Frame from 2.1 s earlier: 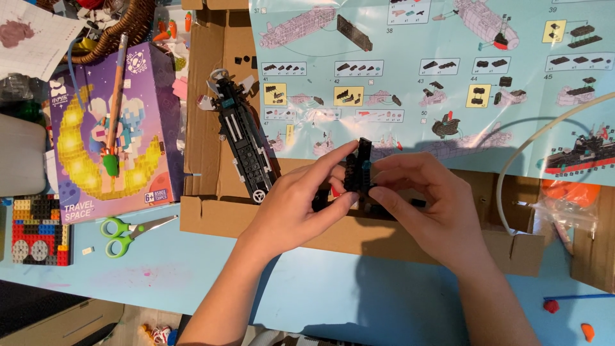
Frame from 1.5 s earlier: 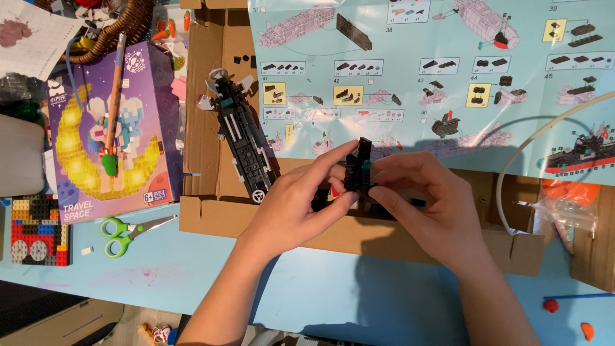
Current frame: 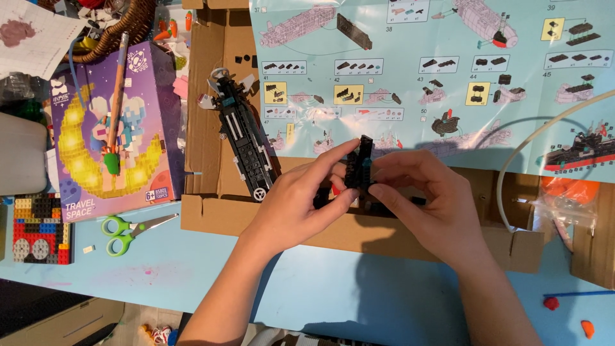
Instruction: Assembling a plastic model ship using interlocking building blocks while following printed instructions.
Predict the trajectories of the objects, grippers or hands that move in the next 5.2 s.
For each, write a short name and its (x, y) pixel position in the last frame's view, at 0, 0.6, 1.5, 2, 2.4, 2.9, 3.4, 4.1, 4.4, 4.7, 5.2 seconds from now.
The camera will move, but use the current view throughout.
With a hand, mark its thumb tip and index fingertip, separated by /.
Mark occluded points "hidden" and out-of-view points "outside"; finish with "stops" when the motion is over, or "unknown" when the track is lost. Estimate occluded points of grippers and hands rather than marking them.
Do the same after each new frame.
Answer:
black block assembly with teal details: (359, 165) (341, 156) (345, 163) (348, 164) (350, 166) (350, 166) (351, 166) (359, 163) (361, 162) (364, 167) (365, 169)
small black brick: hidden (367, 188) (367, 189) hidden hidden hidden hidden (375, 191) (382, 182) (375, 182) hidden
left hand: (349, 194)/(355, 143) (322, 172)/(330, 140) (323, 165)/(340, 153) (327, 167)/(343, 153) (329, 169)/(345, 154) (330, 170)/(346, 155) (332, 170)/(348, 156) (338, 169)/(349, 155) (339, 170)/(350, 154) (340, 173)/(353, 156) (341, 176)/(354, 157)
right hand: (375, 189)/(378, 165) (376, 189)/(377, 166) (375, 190)/(377, 169) (379, 187)/(385, 171) (379, 186)/(385, 172) (380, 187)/(383, 173) (378, 187)/(383, 173) (380, 195)/(380, 179) (391, 187)/(380, 174) (386, 185)/(372, 173) (382, 186)/(370, 170)

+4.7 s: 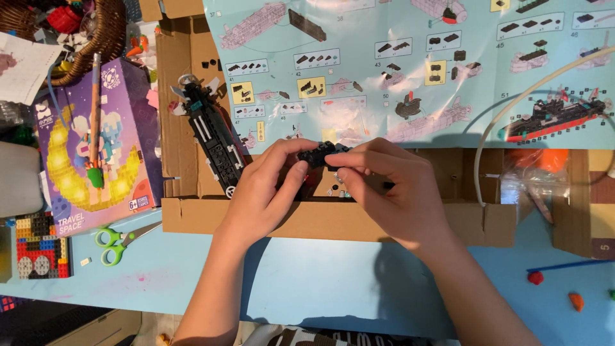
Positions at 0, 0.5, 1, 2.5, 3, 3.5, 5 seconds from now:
black block assembly with teal details: (322, 155) (323, 156) (324, 154) (325, 173) (324, 179) (327, 183) (325, 175)
light blue instruction sheet: (407, 62) (407, 62) (407, 62) (401, 21) hidden hidden (389, 11)
white cable: (522, 96) (522, 96) (522, 96) outside hidden hidden outside
left hand: (300, 163)/(313, 145) (301, 165)/(313, 147) (305, 165)/(317, 147) (307, 179)/(319, 160) (307, 186)/(319, 168) (309, 190)/(321, 173) (305, 183)/(317, 166)
right hand: (345, 171)/(328, 160) (340, 172)/(328, 157) (346, 168)/(329, 156) outside unknown

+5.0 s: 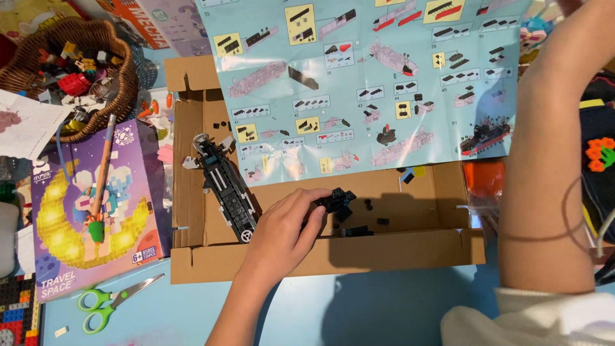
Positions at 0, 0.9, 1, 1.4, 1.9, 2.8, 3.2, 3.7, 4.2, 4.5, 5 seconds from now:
black block assembly with teal details: (336, 201) (331, 198) (332, 200) (328, 196) (322, 192) (319, 176) (318, 181) (320, 185) (324, 190) (323, 190) (320, 199)
small black brick: hidden (363, 198) (366, 196) (358, 200) (342, 210) (321, 203) hidden hidden hidden hidden hidden
light blue instruction sheet: (370, 82) (365, 105) stops
white cable: (588, 223) (451, 184) stops
left hand: (320, 209)/(329, 194) (312, 209)/(324, 193) (311, 209)/(323, 193) (308, 205)/(318, 189) (305, 205)/(314, 184) (308, 204)/(301, 177) (311, 210)/(302, 180) (319, 217)/(309, 181) (318, 219)/(311, 184) (315, 219)/(310, 187) (306, 220)/(309, 192)
right hand: outside (365, 204)/(365, 191) (370, 201)/(370, 189) (367, 205)/(367, 195) (346, 215)/(345, 203) (330, 209)/(327, 204) (331, 207)/(328, 203) (330, 211)/(330, 185) (330, 214)/(331, 195) (331, 216)/(329, 199) (340, 200)/(334, 172)

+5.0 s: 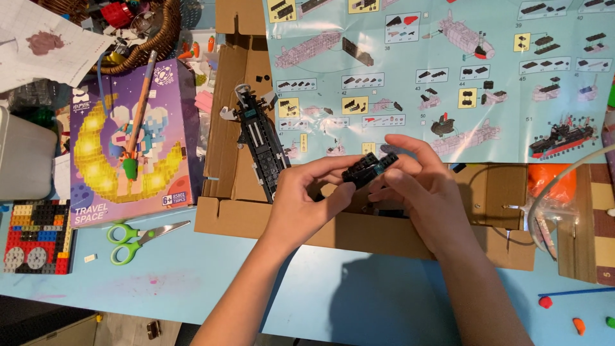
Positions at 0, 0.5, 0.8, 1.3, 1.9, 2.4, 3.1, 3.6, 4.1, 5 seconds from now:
black block assembly with teal details: (368, 169) (366, 171) (361, 166) (330, 143) (327, 141) (325, 141) (338, 149) (347, 149) (360, 157) (364, 157)
narrow black and teal block piece: (392, 213) (392, 213) (392, 213) (392, 213) (386, 213) (398, 165) (383, 158) (397, 155) (391, 165) (375, 164)
left hand: (351, 188)/(359, 159) (359, 187)/(361, 155) (355, 183)/(355, 151) (324, 157)/(316, 132) (325, 157)/(326, 133) (325, 156)/(322, 132) (338, 160)/(339, 142) (342, 161)/(351, 140) (348, 165)/(363, 140) (358, 170)/(367, 138)
right hand: (390, 173)/(386, 143) (381, 183)/(375, 159) (376, 180)/(371, 157) (366, 165)/(362, 143) (403, 218)/(396, 213) (401, 181)/(405, 166) (381, 164)/(395, 147) (405, 161)/(401, 121) (395, 168)/(390, 151) (385, 167)/(385, 155)

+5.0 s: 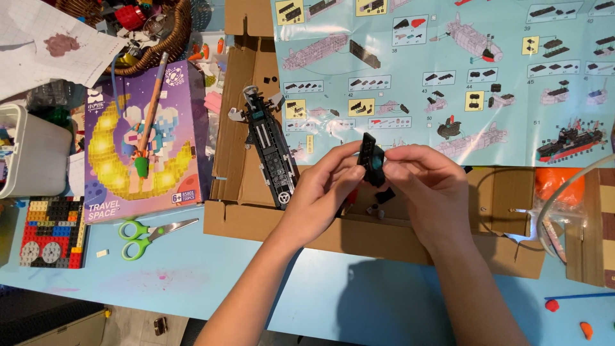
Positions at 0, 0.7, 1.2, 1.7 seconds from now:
black block assembly with teal details: (368, 159) (361, 158) (351, 159) (351, 157)
narrow black and teal block piece: (379, 165) (376, 166) (374, 165) (367, 159)
left hand: (362, 171)/(371, 140) (370, 170)/(362, 162) (370, 170)/(349, 174) (370, 173)/(353, 163)
right hand: (389, 168)/(389, 157) (381, 158)/(383, 148) (387, 161)/(371, 155) (379, 164)/(371, 150)

